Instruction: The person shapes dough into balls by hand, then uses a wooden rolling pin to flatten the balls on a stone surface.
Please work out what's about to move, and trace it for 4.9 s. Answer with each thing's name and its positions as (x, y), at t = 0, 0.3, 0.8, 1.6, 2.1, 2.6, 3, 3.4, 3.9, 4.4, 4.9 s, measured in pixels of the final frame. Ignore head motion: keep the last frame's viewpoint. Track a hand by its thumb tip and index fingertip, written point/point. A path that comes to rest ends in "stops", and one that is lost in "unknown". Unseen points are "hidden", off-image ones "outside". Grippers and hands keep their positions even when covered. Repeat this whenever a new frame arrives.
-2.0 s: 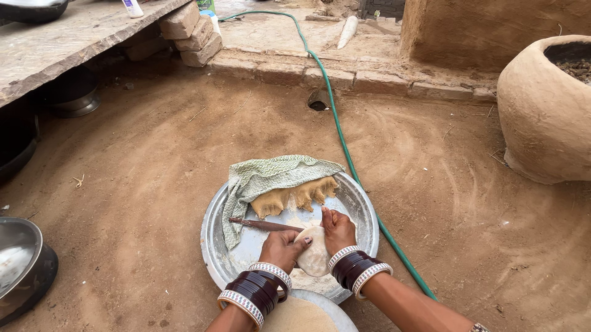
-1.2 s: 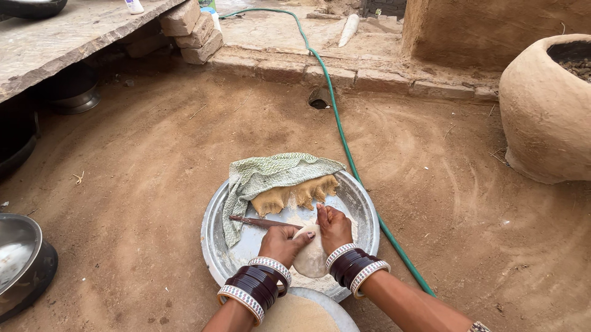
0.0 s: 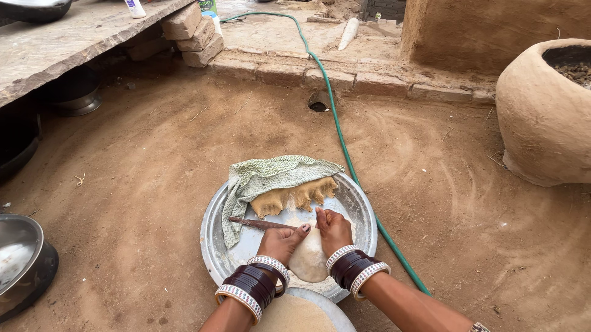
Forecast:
flattened dough disc: (309, 255) (310, 251) (311, 251) (305, 251) (259, 253) (250, 254) stops
floured dough ball / patty: hidden hidden hidden hidden (276, 245) (293, 243) (305, 272) (310, 262) (317, 250) (333, 232) (335, 230)
left hand: (306, 227)/(306, 244) (301, 224)/(305, 243) (303, 225)/(306, 243) (301, 228)/(302, 239) (261, 242)/(256, 244) (296, 248)/(290, 244) (304, 266)/(301, 251) (308, 259)/(308, 253) (317, 254)/(310, 247) (334, 233)/(327, 233) (334, 231)/(329, 233)
right hand: (320, 208)/(321, 230) (325, 210)/(325, 234) (328, 211)/(326, 233) (321, 210)/(319, 229) (310, 229)/(307, 236) (340, 227)/(334, 231) (345, 230)/(339, 235) (344, 230)/(338, 236) (348, 223)/(342, 229) (349, 190)/(343, 210) (352, 193)/(345, 215)

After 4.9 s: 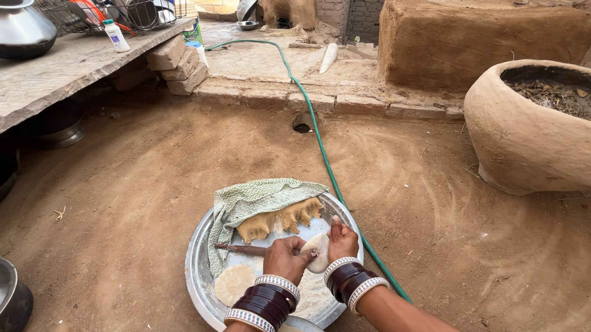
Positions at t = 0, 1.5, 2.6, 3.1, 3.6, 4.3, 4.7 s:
floured dough ball / patty: (317, 253) (319, 266) (314, 271) (316, 267) (316, 266) (316, 275) (317, 278)
right hand: (332, 214)/(327, 237) (334, 224)/(331, 247) (324, 226)/(327, 250) (330, 224)/(327, 245) (332, 228)/(330, 249) stops

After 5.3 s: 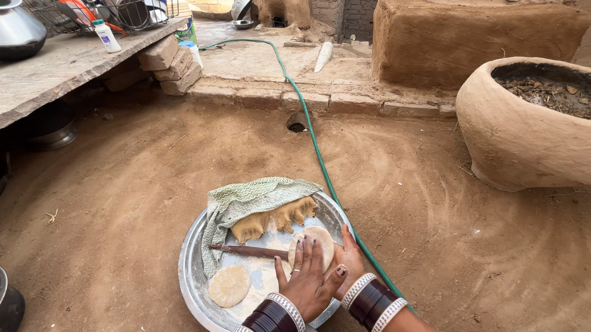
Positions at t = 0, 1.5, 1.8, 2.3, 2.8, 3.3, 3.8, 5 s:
floured dough ball / patty: (311, 250) (226, 276) stops
lump of fresh dough: hidden hidden hidden hidden (287, 217) (287, 232) (288, 238) (273, 300)
left hand: (343, 268)/(314, 242) (260, 234)/(261, 223) (267, 214)/(274, 195) (271, 217)/(279, 201) (274, 216)/(278, 197) (256, 211)/(259, 210) (264, 238)/(266, 229) (235, 309)/(265, 280)
right hand: (348, 225)/(309, 233) (279, 257)/(277, 237) (279, 235)/(277, 214) (279, 233)/(281, 220) (271, 240)/(282, 232) (294, 209)/(288, 217) (301, 205)/(293, 223) (302, 250)/(265, 247)

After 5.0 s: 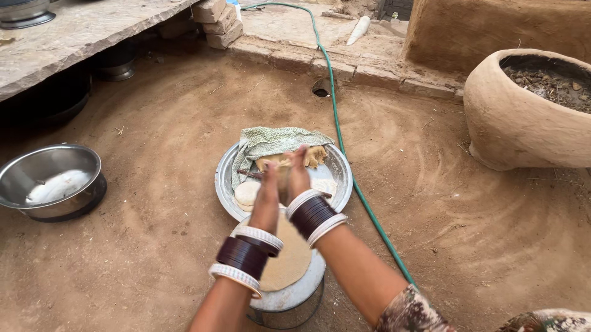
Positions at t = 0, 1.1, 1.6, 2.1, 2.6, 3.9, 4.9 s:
lump of fresh dough: (284, 179) (285, 189) (311, 179) (304, 186) (298, 193) (298, 212) (303, 208)
left hand: (262, 164)/(279, 169) (273, 184)/(267, 176) (281, 182)/(284, 178) (296, 190)/(290, 180) (286, 197)/(289, 182) (283, 195)/(299, 188) (279, 199)/(279, 196)
right hand: (307, 147)/(282, 154) (328, 151)/(293, 167) (339, 171)/(316, 174) (318, 167)/(300, 167) (308, 167)/(294, 170) (317, 180)/(298, 188) (328, 172)/(300, 190)

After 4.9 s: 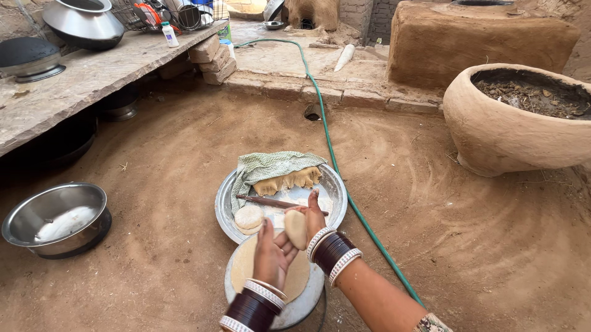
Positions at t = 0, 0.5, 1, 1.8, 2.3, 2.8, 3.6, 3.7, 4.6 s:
lump of fresh dough: (295, 228) (303, 215) (304, 223) (310, 221) (310, 221) (277, 238) (279, 233) (279, 232) hidden
left hand: (268, 220)/(270, 217) (274, 220)/(286, 210) (281, 222)/(298, 217) (285, 223)/(305, 211) (272, 213)/(300, 209) (263, 193)/(245, 176) (285, 206)/(289, 185) (275, 202)/(281, 182) (270, 193)/(244, 176)
right hand: (317, 191)/(292, 210) (324, 204)/(305, 212) (314, 195)/(297, 202) (334, 183)/(312, 202) (328, 189)/(312, 205) (298, 203)/(278, 220) (290, 196)/(266, 190) (284, 201)/(259, 197) (274, 215)/(254, 216)

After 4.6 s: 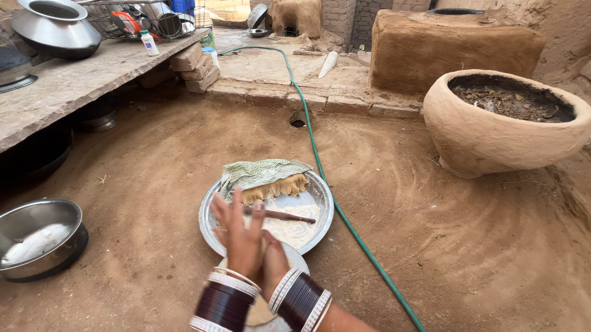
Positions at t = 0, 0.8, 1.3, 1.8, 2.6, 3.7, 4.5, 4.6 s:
lump of fresh dough: hidden (270, 251) (256, 264) (244, 260) (271, 260) (284, 245) (276, 245) (268, 247)
left hand: (257, 205)/(231, 187) (252, 215)/(237, 207) (239, 209)/(207, 199) (225, 207)/(200, 208) (254, 207)/(238, 203) (273, 218)/(256, 208) (262, 212)/(247, 203) (254, 207)/(236, 196)
right hand: (262, 227)/(242, 228) (269, 215)/(246, 219) (256, 236)/(234, 240) (259, 235)/(237, 241) (269, 232)/(247, 235) (311, 194)/(273, 197) (312, 202)/(280, 204) (302, 210)/(270, 212)

